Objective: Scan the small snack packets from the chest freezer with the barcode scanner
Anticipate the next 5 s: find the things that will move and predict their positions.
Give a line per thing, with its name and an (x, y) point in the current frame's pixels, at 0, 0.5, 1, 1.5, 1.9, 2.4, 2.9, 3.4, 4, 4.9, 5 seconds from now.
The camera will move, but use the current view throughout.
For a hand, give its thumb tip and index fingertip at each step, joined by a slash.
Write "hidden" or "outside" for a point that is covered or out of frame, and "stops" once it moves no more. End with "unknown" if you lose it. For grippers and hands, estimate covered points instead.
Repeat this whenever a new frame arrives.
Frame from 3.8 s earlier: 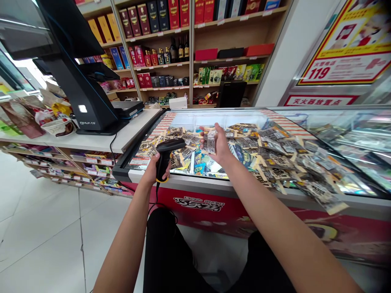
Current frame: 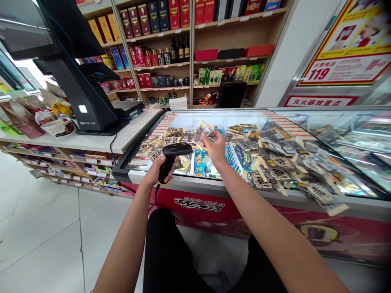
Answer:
small beige-edged snack packet: (203, 134) (205, 131) (191, 137) hidden hidden hidden hidden hidden hidden hidden hidden
small beige-edged snack packet: hidden hidden hidden hidden (220, 141) (208, 133) (208, 130) (208, 127) (202, 138) hidden hidden
right hand: (202, 134)/(209, 137) (207, 130)/(209, 132) (196, 138)/(188, 133) (219, 144)/(223, 141) (216, 146)/(220, 142) (205, 126)/(207, 127) unknown

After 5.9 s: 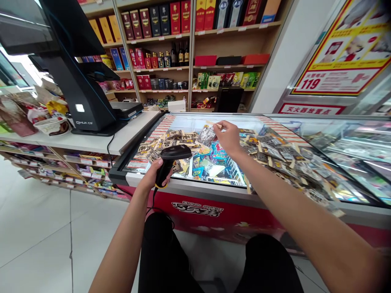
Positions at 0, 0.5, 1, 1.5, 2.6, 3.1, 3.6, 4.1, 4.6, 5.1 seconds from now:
small beige-edged snack packet: (208, 133) (206, 136) (212, 139) (206, 146) hidden hidden hidden hidden hidden hidden
small beige-edged snack packet: hidden hidden hidden hidden (225, 144) (213, 137) (209, 141) (212, 144) (202, 141) hidden
right hand: (214, 125)/(213, 131) (214, 127)/(213, 132) (218, 144)/(214, 144) (207, 154)/(205, 151) (226, 143)/(226, 139) (219, 129)/(222, 136) (215, 132)/(217, 139) (217, 149)/(213, 149) (208, 143)/(204, 140) (241, 136)/(245, 128)

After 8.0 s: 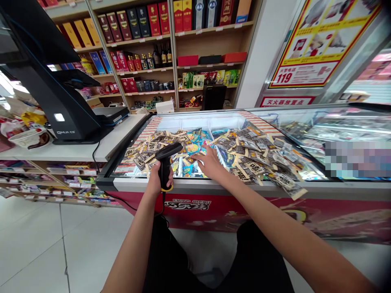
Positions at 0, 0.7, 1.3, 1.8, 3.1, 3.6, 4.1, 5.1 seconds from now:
black handheld barcode scanner: (166, 159) (169, 160) (169, 160) (177, 164) (169, 159) (169, 160) (171, 161) (175, 164)
small beige-edged snack packet: hidden (222, 141) (210, 137) (206, 144) (193, 152) (193, 152) (193, 152) hidden
small beige-edged snack packet: hidden hidden hidden hidden hidden (224, 135) (218, 143) (208, 138)
left hand: (161, 160)/(172, 166) (164, 160)/(173, 167) (163, 161)/(171, 171) (170, 164)/(173, 175) (163, 159)/(173, 168) (164, 159)/(173, 168) (164, 161)/(175, 169) (169, 164)/(176, 172)
right hand: (198, 161)/(191, 158) (215, 148)/(220, 142) (206, 139)/(208, 138) (208, 133)/(206, 131) (206, 154)/(202, 143) (218, 135)/(218, 131) (219, 130)/(213, 134) (206, 138)/(211, 135)

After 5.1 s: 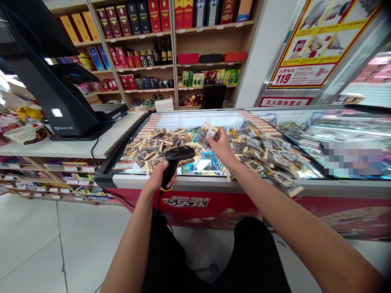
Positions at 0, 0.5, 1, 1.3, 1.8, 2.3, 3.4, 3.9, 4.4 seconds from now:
small beige-edged snack packet: (208, 136) (205, 136) (191, 142) hidden hidden hidden hidden hidden hidden
small beige-edged snack packet: hidden hidden hidden (242, 133) (243, 129) (210, 133) (193, 136) hidden hidden
right hand: (205, 136)/(211, 132) (205, 140)/(207, 137) (203, 147)/(193, 141) (233, 145)/(239, 137) (234, 139)/(245, 127) (208, 128)/(212, 129) (199, 142)/(192, 139) (222, 136)/(216, 129) unknown

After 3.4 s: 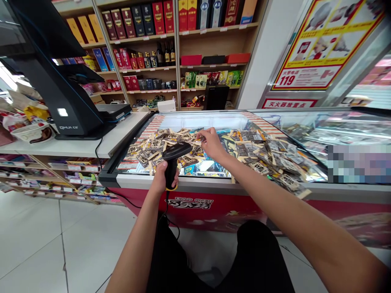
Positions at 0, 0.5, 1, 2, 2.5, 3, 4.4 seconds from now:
black handheld barcode scanner: (173, 158) (173, 158) (174, 158) (181, 163) (179, 162) (175, 158) (174, 159)
small orange-edged snack packet: hidden hidden hidden (211, 137) (208, 137) (188, 141) hidden
right hand: (203, 143)/(196, 140) (226, 137)/(220, 130) unknown

